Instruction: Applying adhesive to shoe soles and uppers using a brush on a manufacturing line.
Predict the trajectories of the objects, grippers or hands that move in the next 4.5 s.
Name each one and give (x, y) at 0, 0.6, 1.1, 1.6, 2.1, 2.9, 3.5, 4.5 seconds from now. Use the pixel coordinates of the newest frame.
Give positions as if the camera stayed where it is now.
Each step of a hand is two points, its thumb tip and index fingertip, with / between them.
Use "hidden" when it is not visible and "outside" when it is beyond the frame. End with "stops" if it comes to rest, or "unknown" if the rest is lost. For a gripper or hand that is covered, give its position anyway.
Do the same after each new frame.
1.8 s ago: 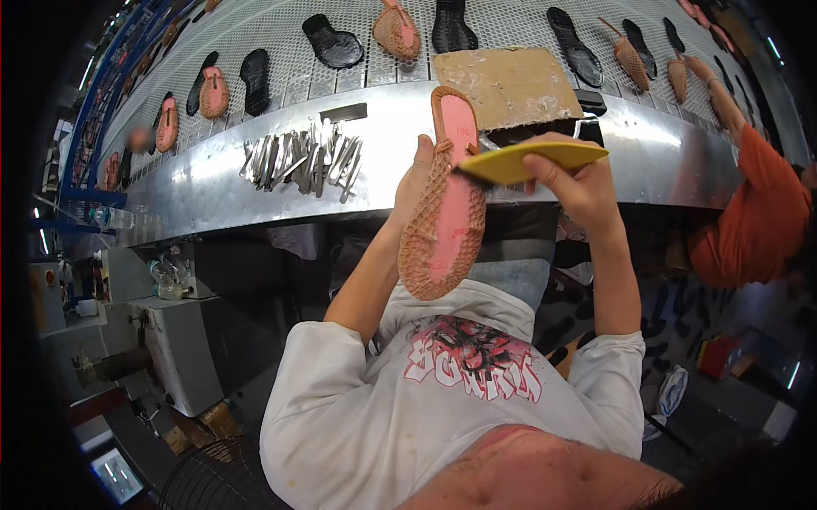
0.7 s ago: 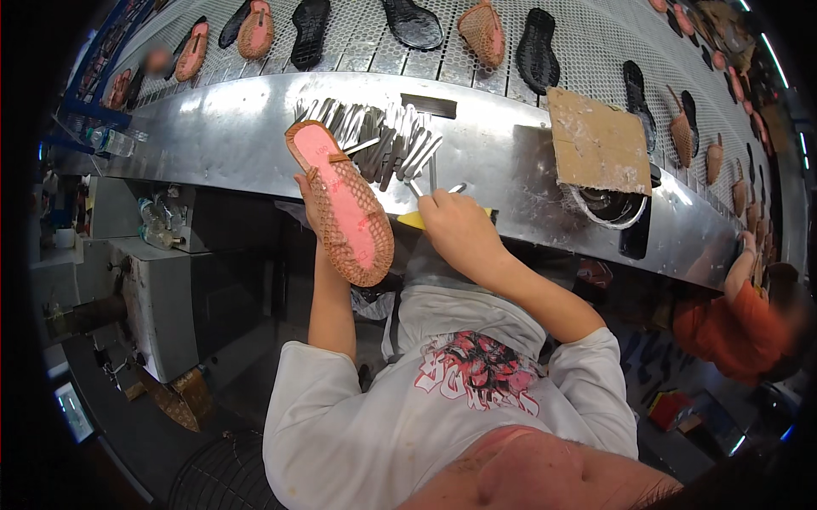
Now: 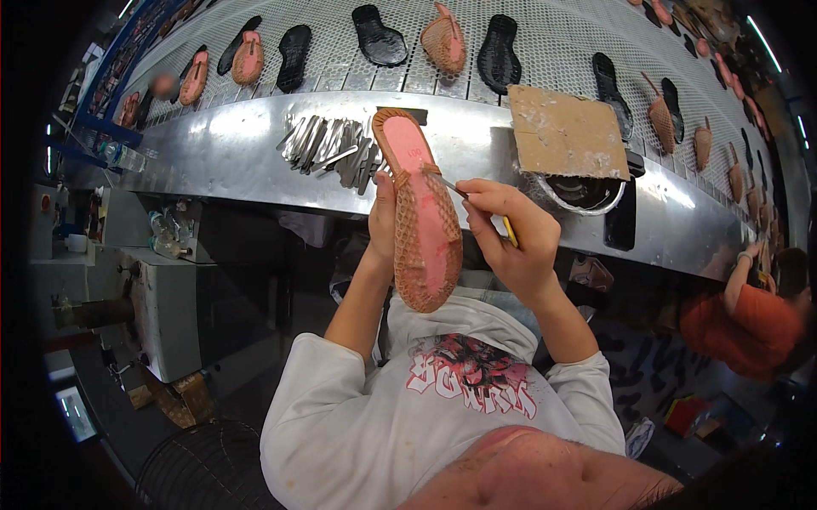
yellow glue brush: (509, 229) (519, 243) (481, 253) (620, 248) (672, 172) (687, 179) (702, 219) (707, 230)
tan woven shoe upper with pink insole: (421, 210) (441, 215) (435, 216) (409, 184) (496, 37) (578, 61) stops
flat metal shank strip: (452, 187) (475, 185) (443, 207) (415, 163) (509, 26) hidden hidden hidden
left hand: (370, 169)/(428, 169) (400, 174)/(453, 182) (395, 174)/(449, 182) (363, 139)/(417, 127) outside/(503, 16) (649, 105)/(661, 119) (699, 194)/(708, 179) (703, 212)/(715, 197)
right hand: (470, 210)/(476, 196) (497, 227)/(501, 199) (465, 254)/(454, 216) (655, 204)/(593, 201) (676, 192)/(667, 186) (681, 192)/(678, 180) (686, 250)/(680, 223) (691, 262)/(688, 239)

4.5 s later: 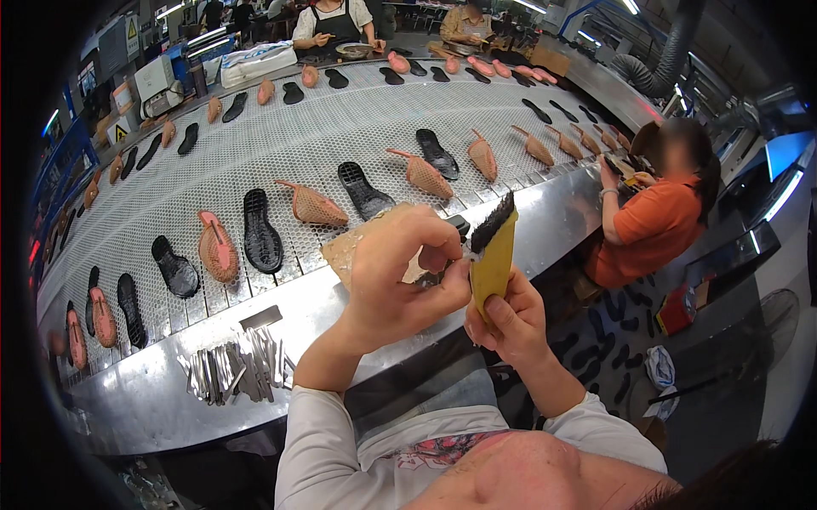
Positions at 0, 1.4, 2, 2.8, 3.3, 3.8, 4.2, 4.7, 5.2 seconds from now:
yellow glue brush: (493, 259) (515, 274) (520, 277) (528, 276) (539, 278) (545, 276) (555, 264) (556, 268) (562, 250)
left hand: (459, 264)/(451, 250) (505, 252)/(512, 235) (505, 252)/(492, 240) (519, 251)/(506, 247) (522, 257)/(513, 250) (532, 250)/(520, 248) (539, 242)/(532, 238) (541, 242)/(532, 240) (548, 233)/(538, 234)
right hand: (496, 299)/(482, 281) (532, 259)/(507, 318) (566, 278)/(506, 310) (555, 291)/(512, 311) (568, 292)/(522, 315) (571, 288)/(525, 312) (591, 271)/(540, 303) (582, 279)/(538, 305) (596, 257)/(550, 290)

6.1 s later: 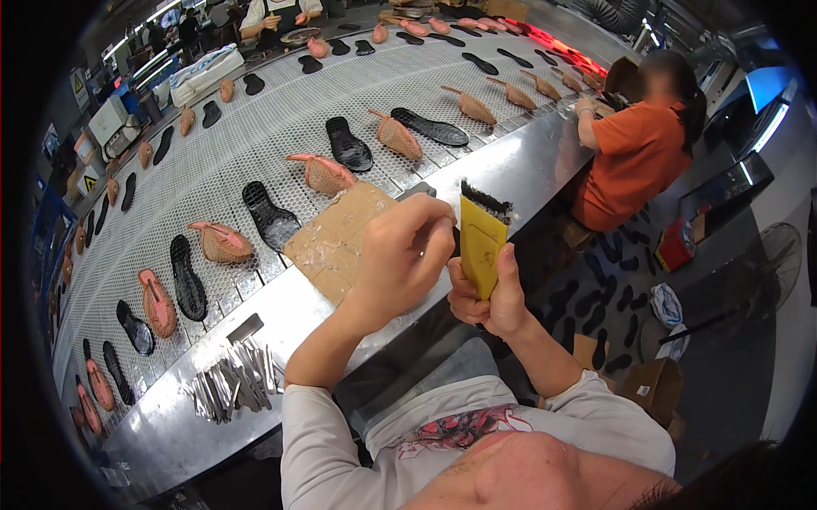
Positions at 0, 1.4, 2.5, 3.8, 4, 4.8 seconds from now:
yellow glue brush: (481, 238) (554, 223) (528, 273) (522, 160) (484, 154) (482, 209)
tan woven shoe upper with pink insole: (327, 175) (327, 175) (327, 175) (447, 165) (453, 177) (457, 167)
left hand: (444, 225)/(445, 221) (477, 236)/(461, 240) (296, 137)/(307, 140) (412, 129)/(413, 146) (418, 141)/(415, 158) (432, 126)/(431, 144)
right hand: (524, 237)/(478, 292) (497, 214)/(498, 210) (506, 290)/(502, 288) (495, 167)/(499, 159) (485, 153)/(492, 110) (502, 174)/(501, 163)

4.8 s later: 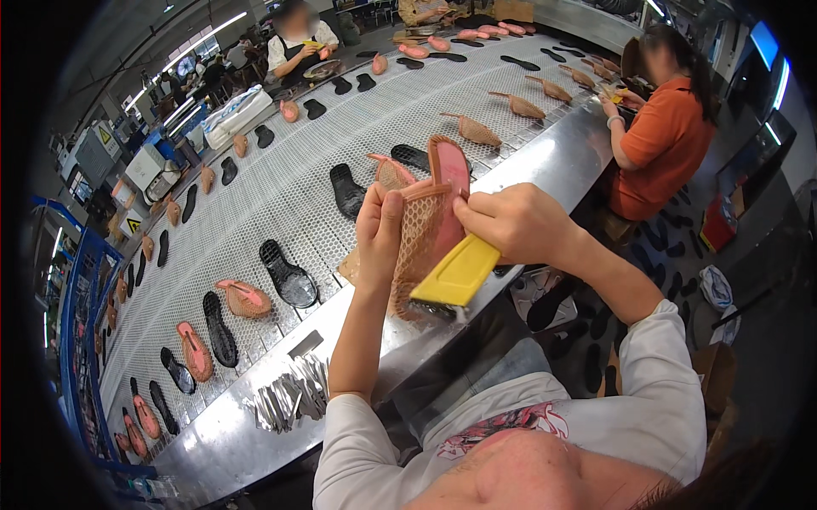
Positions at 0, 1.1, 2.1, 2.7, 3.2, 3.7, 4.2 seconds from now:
yellow glue brush: (457, 272) (559, 217) (465, 213) (474, 134) (503, 164) (486, 246) (473, 245)
tan woven shoe upper with pink insole: (428, 227) (488, 216) (353, 214) (393, 192) (391, 210) (402, 225) (389, 231)
left hand: (392, 190)/(396, 208) (495, 238)/(472, 211) (281, 186)/(342, 152) (324, 179)/(360, 149) (302, 202)/(350, 162) (307, 204)/(350, 180) (317, 194)/(355, 177)
right hand: (478, 229)/(474, 216) (521, 222)/(501, 190) (485, 201)/(489, 204) (488, 131)/(445, 142) (520, 165)/(487, 164) (478, 261)/(470, 254) (464, 256)/(461, 250)

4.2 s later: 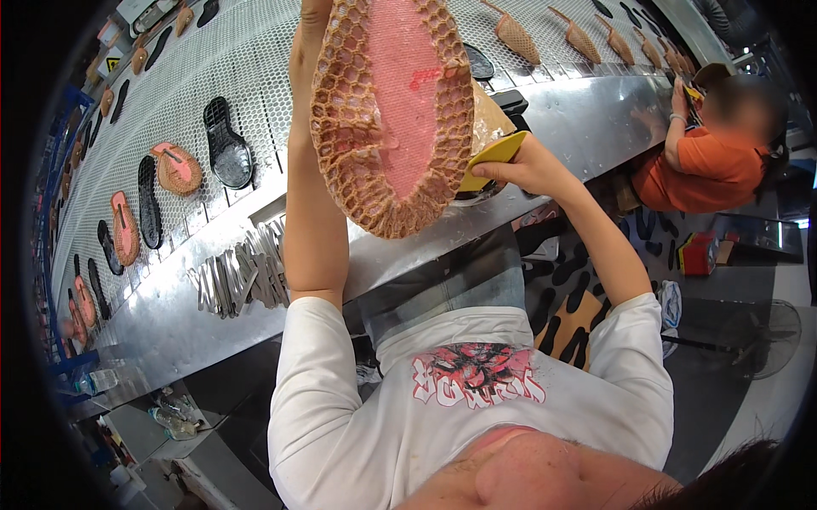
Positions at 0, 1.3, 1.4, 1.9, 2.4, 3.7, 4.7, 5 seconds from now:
yellow glue brush: (493, 158) (586, 113) (601, 103) (576, 212) (591, 153) (450, 171) (331, 190) (501, 70)
tan woven shoe upper with pink insole: (392, 102) (489, 87) (489, 91) (502, 83) (509, 78) (421, 129) (582, 128) (373, 76)
flat metal shank strip: hidden hidden hidden hidden hidden hidden (315, 213) (339, 173)
left hand: (295, 19)/(368, 12) (488, 2)/(523, 44) (496, 2)/(524, 41) (508, 4)/(525, 57) outside/(525, 38) outside (605, 33)/(580, 40) (261, 33)/outside
right hand: (477, 168)/(474, 157) (586, 104)/(574, 88) (594, 101)/(581, 91) (564, 199)/(562, 178) (580, 168)/(576, 157) (450, 118)/(434, 104) (331, 208)/(317, 205) (463, 99)/(464, 94)

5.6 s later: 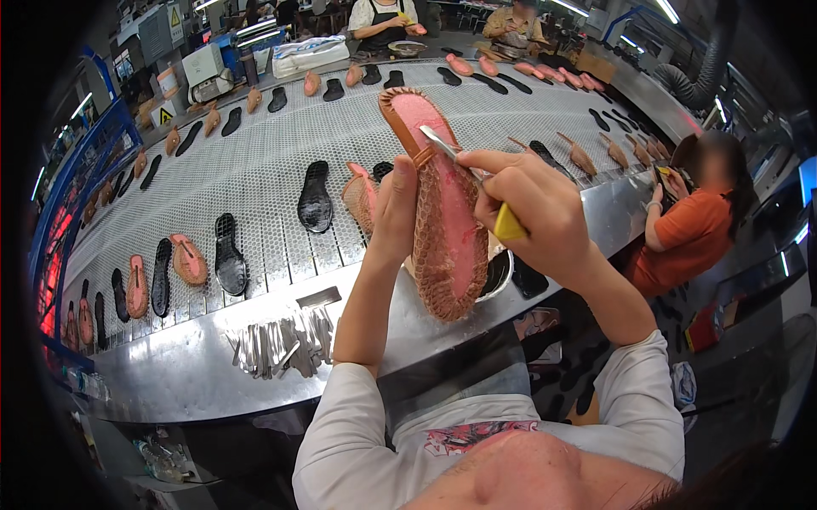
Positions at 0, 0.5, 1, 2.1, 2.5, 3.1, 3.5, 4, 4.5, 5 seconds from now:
yellow glue brush: (508, 222) (503, 199) (584, 241) (572, 238) (574, 242) (511, 237) (531, 217) (513, 263) (513, 260) (506, 287)
tan woven shoe upper with pink insole: (440, 207) (449, 199) (394, 178) (314, 247) stops
tan woven shoe upper with pink insole: (361, 198) (361, 198) (361, 198) (361, 198) (358, 196) (532, 343) (526, 349) (445, 334) (456, 336) (468, 339)
flat metal shank strip: (446, 148) (449, 157) (379, 131) hidden hidden hidden hidden hidden hidden hidden
left hand: (392, 154)/(454, 164) (407, 142)/(458, 152) (333, 139)/(371, 119) (285, 193)/(278, 195) (326, 179)/(321, 190) (516, 337)/(522, 331) (487, 337)/(509, 329) (376, 318)/(404, 309) unknown
right hand: (487, 192)/(504, 192) (486, 203)/(474, 178) (599, 209)/(576, 217) (583, 230)/(577, 238) (587, 233)/(576, 236) (540, 239)/(502, 240) (560, 219)/(526, 214) (515, 270)/(511, 259) (512, 264)/(507, 253) (506, 284)/(500, 276)

